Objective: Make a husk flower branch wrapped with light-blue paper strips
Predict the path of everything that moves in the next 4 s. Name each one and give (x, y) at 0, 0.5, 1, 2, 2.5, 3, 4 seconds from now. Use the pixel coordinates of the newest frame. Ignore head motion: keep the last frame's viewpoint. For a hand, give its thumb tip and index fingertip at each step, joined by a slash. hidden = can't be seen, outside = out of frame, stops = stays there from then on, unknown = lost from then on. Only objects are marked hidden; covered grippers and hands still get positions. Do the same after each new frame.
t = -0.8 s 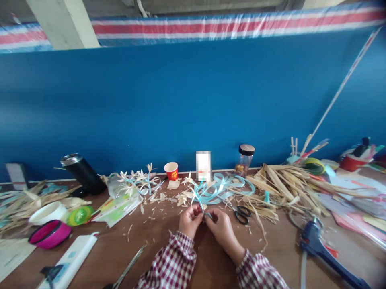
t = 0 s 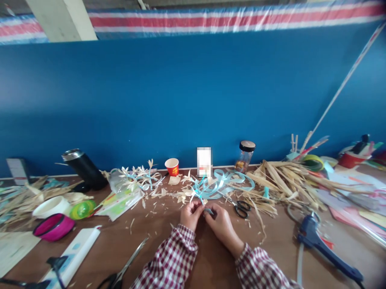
blue hot glue gun: (314, 239) (314, 239) (314, 239) (315, 225) (264, 221) (226, 202) (227, 203)
right hand: (207, 212)/(205, 213) (206, 211)/(205, 213) (218, 214)/(214, 216) (325, 240)/(320, 226) (265, 231)/(262, 235) (214, 210)/(222, 207) (214, 210)/(217, 212)

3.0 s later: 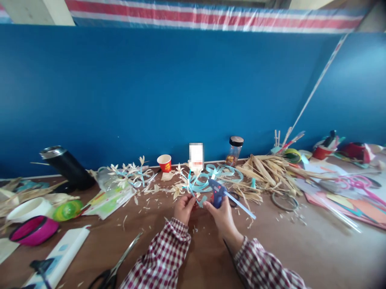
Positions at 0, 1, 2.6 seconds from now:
husk flower branch: (188, 184) (189, 185) (195, 188)
light-blue paper strip: (202, 201) (202, 202) (205, 213)
blue hot glue gun: (218, 193) (218, 194) (236, 216)
left hand: (197, 197)/(197, 197) (196, 197)/(196, 196) (203, 204)/(198, 202)
right hand: (206, 201)/(214, 198) (206, 201)/(209, 203) (239, 224)/(241, 233)

